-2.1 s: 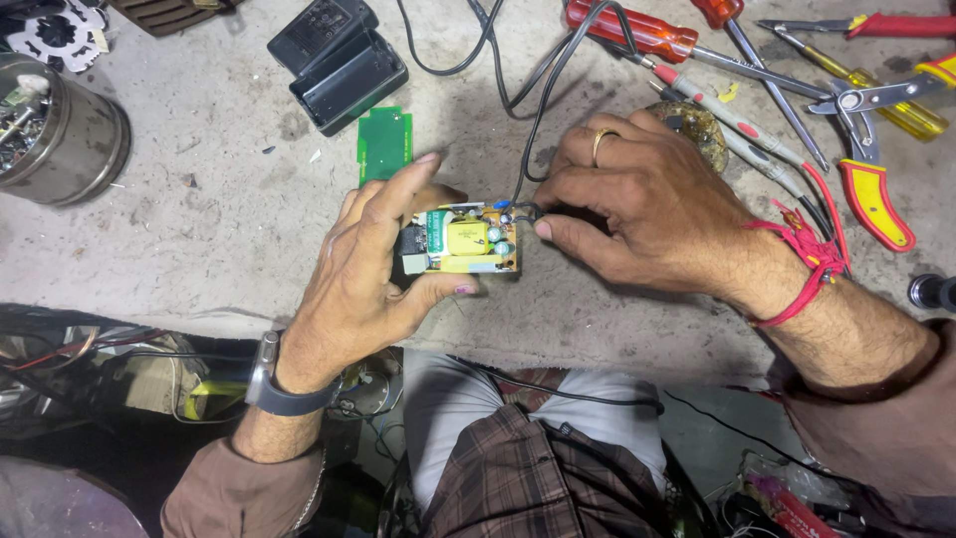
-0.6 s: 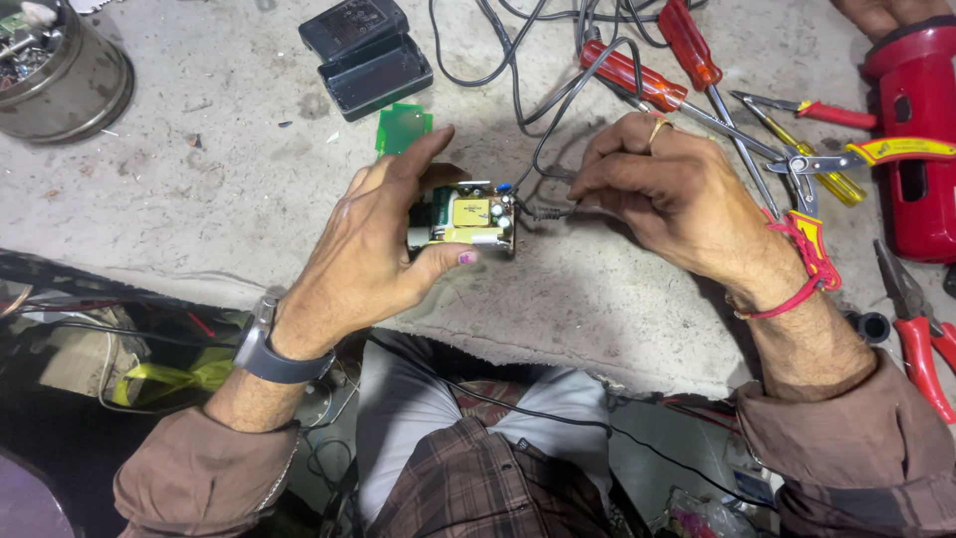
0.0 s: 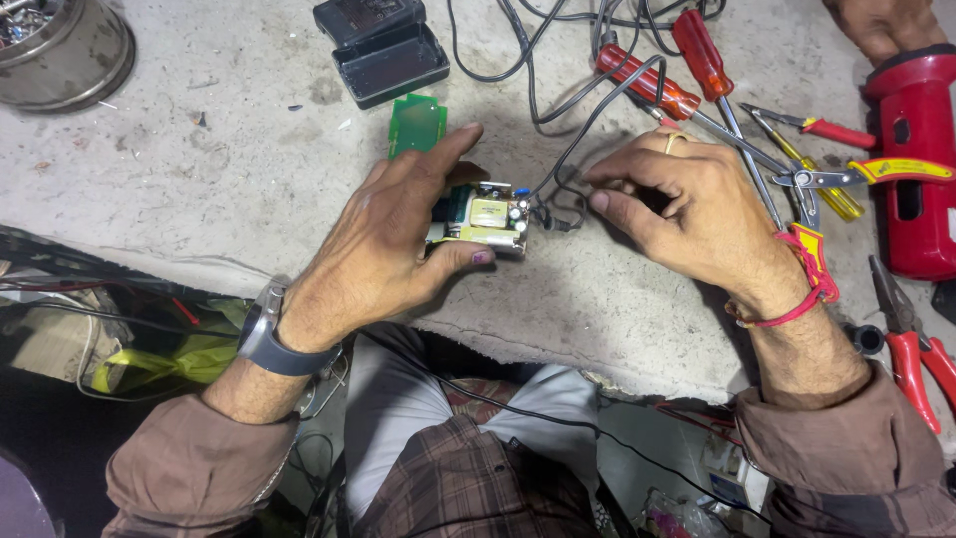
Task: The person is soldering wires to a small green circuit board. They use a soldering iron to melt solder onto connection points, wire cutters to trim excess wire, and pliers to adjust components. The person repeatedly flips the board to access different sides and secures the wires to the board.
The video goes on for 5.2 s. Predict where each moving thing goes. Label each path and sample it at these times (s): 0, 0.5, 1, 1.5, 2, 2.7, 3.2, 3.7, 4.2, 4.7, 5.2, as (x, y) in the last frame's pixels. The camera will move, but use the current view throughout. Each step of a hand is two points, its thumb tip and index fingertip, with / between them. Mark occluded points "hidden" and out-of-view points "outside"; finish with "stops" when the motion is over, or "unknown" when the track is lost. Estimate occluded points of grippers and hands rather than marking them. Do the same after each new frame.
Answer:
long black cable: (605, 102) (605, 102) (570, 104) (591, 97) (589, 98) (581, 97) (627, 146) (653, 121) (670, 137) stops
short black cable stub with strain relief: (565, 221) (556, 222) (546, 231) (536, 240) (527, 249) (531, 243) stops
left hand: (495, 264)/(467, 130) (520, 259)/(528, 191) (553, 257)/(539, 228) (536, 264)/(525, 242) (535, 269)/(537, 212) (524, 268)/(520, 240) (529, 264)/(517, 243) (527, 266)/(512, 252) (530, 267)/(518, 250) stops
right hand: (599, 204)/(590, 180) (733, 122)/(727, 103) (576, 183)/(552, 167) (558, 233)/(550, 196) (546, 250)/(536, 197) (553, 247)/(541, 210) (559, 239)/(541, 236) (537, 228)/(554, 210) (538, 234)/(544, 215) (538, 229)/(556, 210) (541, 229)/(561, 213)

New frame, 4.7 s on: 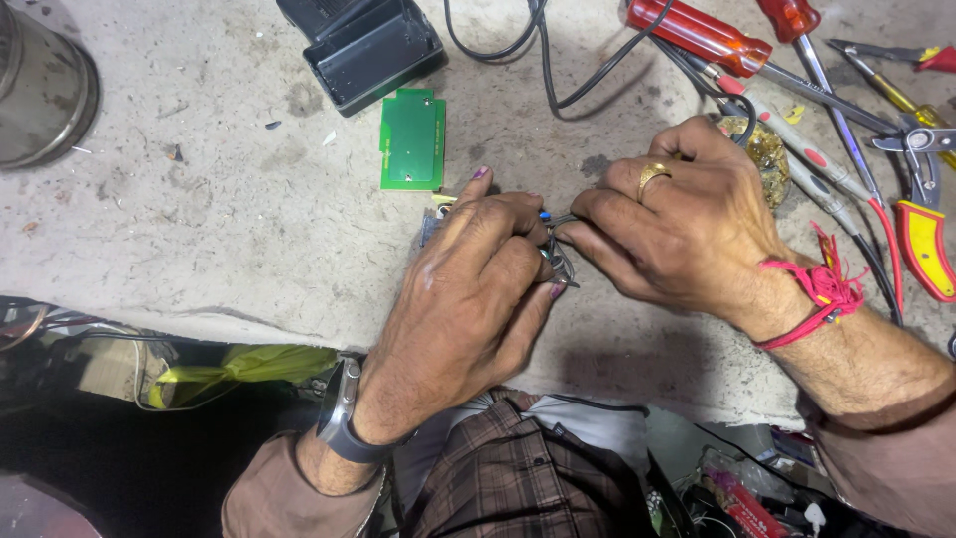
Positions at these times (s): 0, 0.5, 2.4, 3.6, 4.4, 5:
long black cable: (729, 105) (724, 104) (666, 140) (647, 145) (641, 130) (616, 133)
wire cutters with yellow and red handles: (923, 173) (923, 173) hidden (662, 281) (661, 277) (644, 285)
left hand: (555, 290)/(540, 269) (554, 292)/(542, 265) (545, 284)/(533, 263) (573, 190)/(567, 153) (595, 228)/(559, 208) (598, 222)/(572, 204)
right hand: (565, 231)/(585, 208) (568, 230)/(590, 211) (809, 291)/(932, 204) (670, 341)/(674, 287) (684, 341)/(682, 274) (654, 353)/(695, 286)

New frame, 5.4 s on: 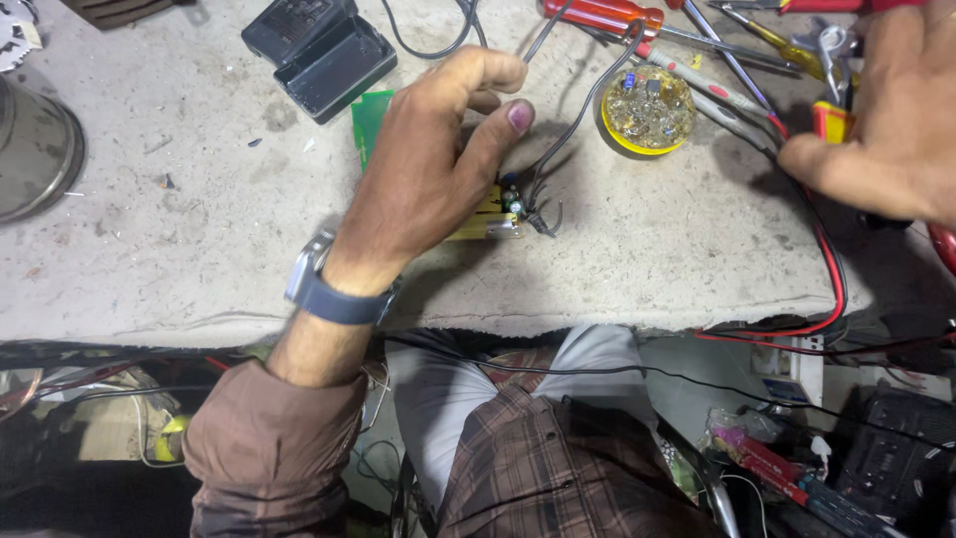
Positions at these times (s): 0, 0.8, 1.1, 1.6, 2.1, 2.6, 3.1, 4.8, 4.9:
power supply circuit board with yellow transformer: (481, 214) (464, 182) (459, 217) (458, 239) (458, 240) (459, 240) (465, 242) (396, 180) (394, 178)
short black cable stub with strain relief: (538, 221) (538, 221) (544, 236) (547, 247) (542, 260) (538, 264) (540, 254) (357, 88) (349, 77)
wire cutters with yellow and red handles: (835, 87) (824, 104) stops
left hand: (532, 125)/(520, 82) (473, 229)/(478, 135) (471, 264)/(475, 169) (461, 285)/(474, 194) (468, 293)/(471, 199) (477, 307)/(473, 200) (505, 298)/(480, 184) (382, 112)/(373, 150) (377, 111)/(374, 144)
right hand: (812, 183)/(782, 143) (574, 235)/(571, 188) (584, 257)/(598, 241) (593, 255)/(608, 244) (594, 276)/(607, 272) (595, 295)/(593, 294) (593, 256)/(605, 247) unknown

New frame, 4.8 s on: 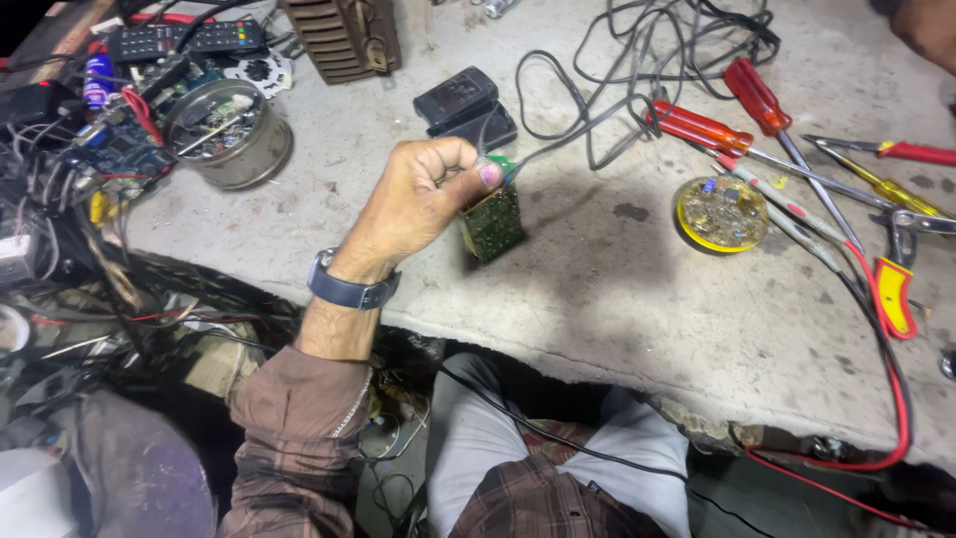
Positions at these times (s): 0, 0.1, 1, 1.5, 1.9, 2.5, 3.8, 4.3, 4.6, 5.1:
short black cable stub with strain relief: (482, 149) (479, 140) (472, 150) (485, 145) (498, 149) (501, 151) (505, 151) stops
soldering iron with light blue handle: hidden hidden (951, 255) (823, 292) (700, 282) (701, 280) (676, 319) (711, 283) (713, 281) (710, 290)
left hand: (496, 170)/(481, 197) (492, 168)/(483, 192) (493, 177)/(486, 194) (502, 162)/(496, 193) (514, 169)/(510, 192) (518, 173)/(518, 192) stops

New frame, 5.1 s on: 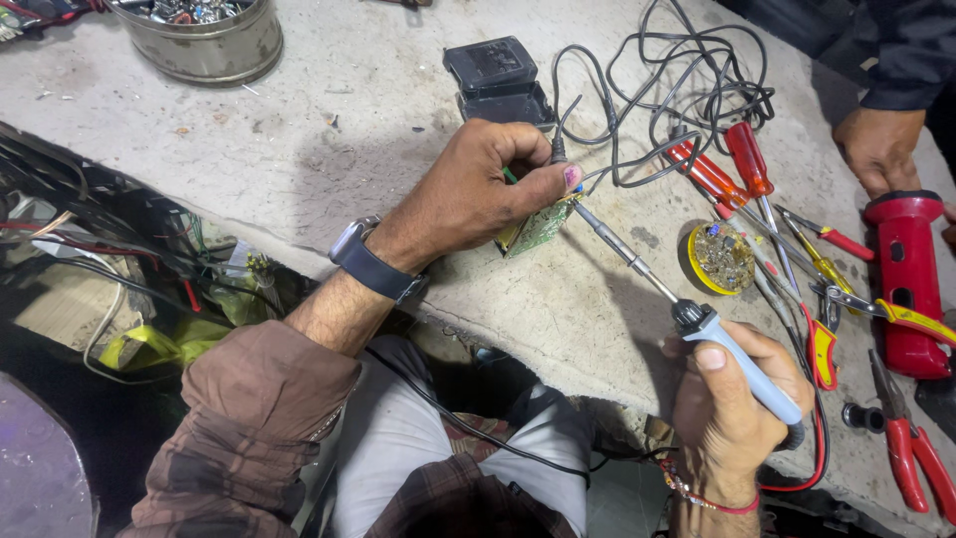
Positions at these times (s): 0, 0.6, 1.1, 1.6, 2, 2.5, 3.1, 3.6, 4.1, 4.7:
power supply circuit board with yellow transformer: (535, 226) (535, 227) (536, 226) (536, 226) (535, 218) (527, 202) (552, 260) (521, 268) (521, 268) (586, 294)
short black cable stub with strain relief: (559, 145) (560, 146) (558, 145) (561, 144) (560, 126) (538, 105) (622, 305) (751, 329) stops
soldering iron with light blue handle: (698, 324) (693, 327) (687, 330) (686, 332) (693, 327) (839, 432) outside outside outside outside
left hand: (570, 177)/(551, 190) (574, 173)/(537, 195) (571, 177)/(551, 180) (568, 176)/(545, 182) (570, 150)/(552, 165) (553, 122)/(535, 145) (607, 305)/(629, 283) (703, 321)/(715, 315) (533, 318)/(582, 247) (568, 336)/(610, 245)
right hand: (716, 351)/(714, 323) (707, 359)/(712, 339) (694, 363)/(711, 341) (692, 360)/(709, 341) (695, 359)/(708, 340) (837, 463)/(823, 438) outside outside outside outside

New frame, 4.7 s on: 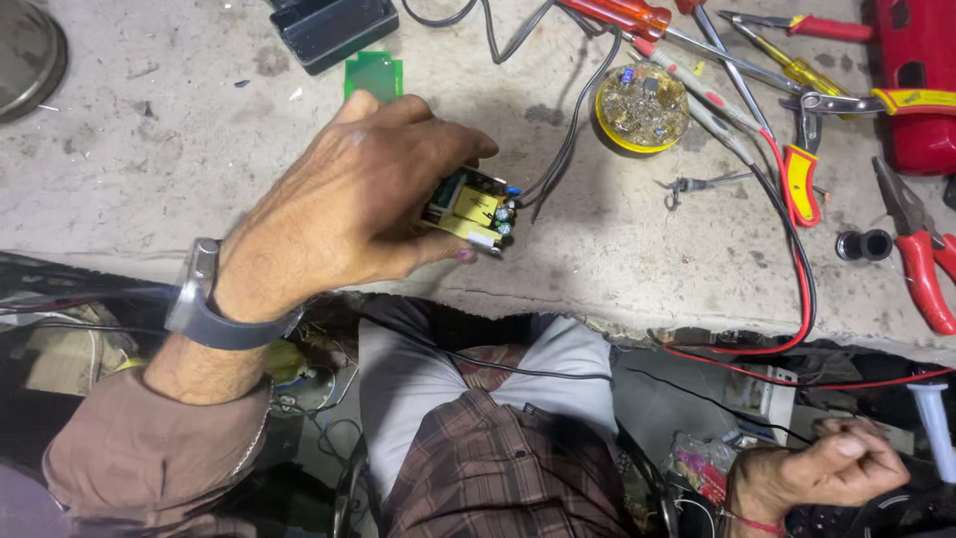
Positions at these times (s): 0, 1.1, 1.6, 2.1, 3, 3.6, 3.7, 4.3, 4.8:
power supply circuit board with yellow transformer: (471, 209) (422, 189) (422, 189) (422, 189) (442, 180) (466, 173) (476, 164) (503, 164) (503, 164)
long black cable: (583, 93) (583, 93) (583, 93) (583, 93) (578, 38) (576, 52) (579, 50) (585, 43) (560, 51)
short black cable stub with strain relief: (692, 185) (700, 189) (723, 184) (738, 178) (742, 134) stops
wire cutters with yellow and red handles: (820, 123) (820, 123) (820, 123) (820, 123) (820, 123) (820, 123) (820, 123) (820, 123) (809, 142)
left hand: (469, 261)/(479, 143) (592, 281)/(576, 255) (630, 276)/(622, 261) (624, 282)/(618, 271) (466, 240)/(436, 90) (449, 257)/(432, 97) (447, 245)/(442, 100) (462, 159)/(474, 136) (497, 183)/(504, 173)
right hand: (859, 432)/(852, 430) (696, 192)/(696, 173) (712, 190)/(701, 173) (726, 182)/(724, 153) (510, 163)/(490, 160) (506, 148)/(478, 143) (503, 154)/(487, 143) (484, 161)/(492, 129) (796, 113)/(828, 34)

